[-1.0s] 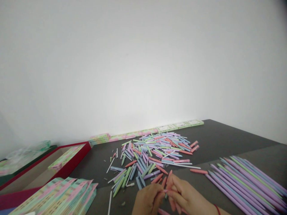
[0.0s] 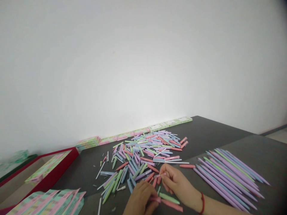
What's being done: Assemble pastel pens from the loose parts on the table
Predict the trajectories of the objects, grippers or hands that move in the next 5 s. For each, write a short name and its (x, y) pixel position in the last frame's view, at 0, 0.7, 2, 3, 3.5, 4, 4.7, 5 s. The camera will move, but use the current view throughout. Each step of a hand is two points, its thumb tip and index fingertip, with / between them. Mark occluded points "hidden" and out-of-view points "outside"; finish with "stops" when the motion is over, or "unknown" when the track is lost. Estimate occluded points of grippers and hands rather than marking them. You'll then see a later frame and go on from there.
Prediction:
pink pen barrel: (155, 199) (149, 189) hidden (149, 204) stops
white pen refill: hidden hidden hidden hidden hidden (148, 191) (148, 177) (149, 181)
left hand: (157, 202)/(158, 201) (150, 191)/(151, 191) (136, 179)/(139, 176) (149, 210)/(157, 203) (149, 189)/(152, 187) (143, 176)/(145, 182) (147, 179)/(152, 184) (150, 183)/(154, 192)
right hand: (159, 175)/(161, 180) (158, 187)/(157, 189) (167, 202)/(166, 195) (159, 161)/(157, 162) (157, 158)/(156, 160) (156, 173)/(154, 177) (154, 164)/(154, 168) (150, 173)/(154, 178)

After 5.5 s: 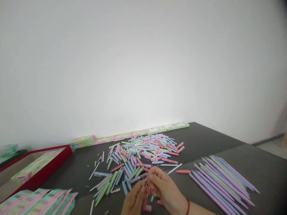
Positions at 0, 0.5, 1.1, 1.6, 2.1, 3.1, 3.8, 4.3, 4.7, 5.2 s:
pink pen barrel: (148, 208) (148, 208) (148, 208) (145, 201) (143, 195) (144, 195) (144, 197) hidden hidden hidden
pink tapered pen front section: (161, 202) (161, 202) (161, 202) (161, 202) (161, 202) (161, 202) (161, 202) (168, 204) (169, 181) (164, 184)
white pen refill: (146, 184) (145, 187) (147, 181) (159, 186) (159, 185) (153, 189) (151, 192) (150, 189) (150, 187) (150, 190)
right hand: (148, 175)/(150, 180) (144, 187)/(146, 185) (154, 171)/(155, 175) (167, 174)/(168, 178) (167, 173)/(168, 178) (156, 184)/(158, 190) (155, 189)/(159, 194) (162, 203)/(165, 195) (164, 183)/(168, 190) (160, 184)/(161, 188)

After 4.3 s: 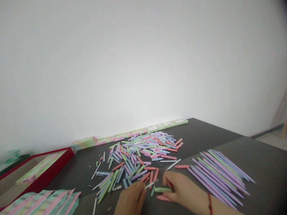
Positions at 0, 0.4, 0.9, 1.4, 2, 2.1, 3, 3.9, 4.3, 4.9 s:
pink tapered pen front section: (165, 198) (165, 176) (160, 178) (166, 165) (174, 166) (172, 169) (164, 179) (159, 168) (158, 167) (156, 171)
white pen refill: (150, 185) (150, 183) (150, 186) (150, 182) (148, 179) (147, 178) (149, 182) stops
left hand: (144, 190)/(145, 197) (143, 189)/(145, 196) (145, 191)/(148, 196) (144, 187)/(146, 195) (145, 184)/(145, 196) (145, 184)/(145, 196) (145, 187)/(145, 197) (148, 186)/(147, 196) stops
right hand: (161, 197)/(164, 190) (163, 179)/(166, 185) (159, 179)/(160, 184) (168, 163)/(167, 167) (173, 161)/(175, 167) (170, 165)/(173, 173) (169, 187)/(168, 187) (154, 168)/(157, 175) (155, 166)/(157, 172) (152, 171)/(155, 178)

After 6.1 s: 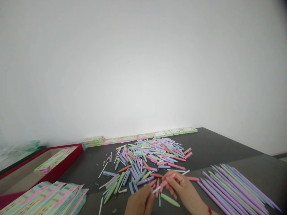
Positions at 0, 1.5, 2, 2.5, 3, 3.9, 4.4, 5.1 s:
pink pen barrel: hidden (153, 202) (154, 206) outside outside outside (150, 205) (153, 202)
pink tapered pen front section: (168, 180) (161, 200) (163, 206) (157, 211) outside (162, 213) (159, 204) (160, 201)
left hand: (151, 195)/(153, 202) (153, 206)/(155, 205) (154, 211)/(157, 203) outside outside outside/(157, 214) (153, 208)/(156, 207) (153, 206)/(155, 208)
right hand: (165, 175)/(163, 183) (159, 201)/(163, 203) (158, 197)/(162, 210) (160, 213)/(163, 214) outside outside (163, 202)/outside (163, 203)/(167, 205)

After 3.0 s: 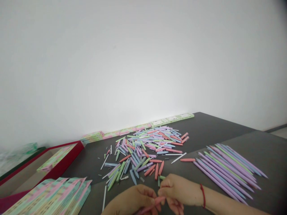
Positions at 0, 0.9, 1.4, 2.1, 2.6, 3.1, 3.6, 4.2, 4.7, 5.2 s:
pink pen barrel: (144, 210) (152, 195) (150, 187) (152, 185) (153, 187) (154, 187) (155, 189) (151, 192) (157, 192) (153, 189)
pink tapered pen front section: (159, 200) (161, 192) (158, 185) (159, 183) (160, 187) (159, 187) (160, 189) (157, 194) (162, 192) (160, 187)
left hand: (160, 204)/(160, 210) (152, 198)/(157, 194) (153, 189)/(155, 188) (153, 187)/(154, 189) (155, 188)/(156, 188) (154, 188)/(154, 191) (156, 190)/(156, 194) (151, 196)/(157, 179) (153, 193)/(155, 195) (154, 194)/(158, 188)
right hand: (161, 195)/(165, 206) (159, 195)/(170, 199) (162, 183)/(165, 196) (161, 184)/(165, 185) (159, 184)/(161, 192) (158, 185)/(162, 197) (158, 184)/(162, 198) (155, 190)/(160, 207) (157, 187)/(159, 191) (154, 192)/(160, 193)

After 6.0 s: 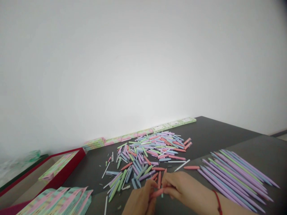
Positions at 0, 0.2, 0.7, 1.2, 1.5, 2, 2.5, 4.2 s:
pink pen barrel: (154, 195) (154, 196) (154, 201) (158, 205) (158, 202) (159, 202) (157, 201) (150, 202)
pink tapered pen front section: (161, 191) (161, 193) (161, 198) (163, 204) (165, 200) (166, 199) (164, 199) (157, 199)
left hand: (152, 201)/(156, 193) (152, 203)/(157, 194) (152, 204)/(160, 189) (158, 209)/(163, 201) (158, 206)/(162, 201) (160, 203)/(161, 203) (158, 204)/(160, 203) (149, 208)/(158, 180)
right hand: (165, 190)/(168, 196) (166, 189)/(168, 199) (159, 200)/(168, 205) (160, 203)/outside (164, 211)/(165, 206) (163, 206)/(164, 203) (162, 208)/(164, 204) (156, 202)/(158, 200)

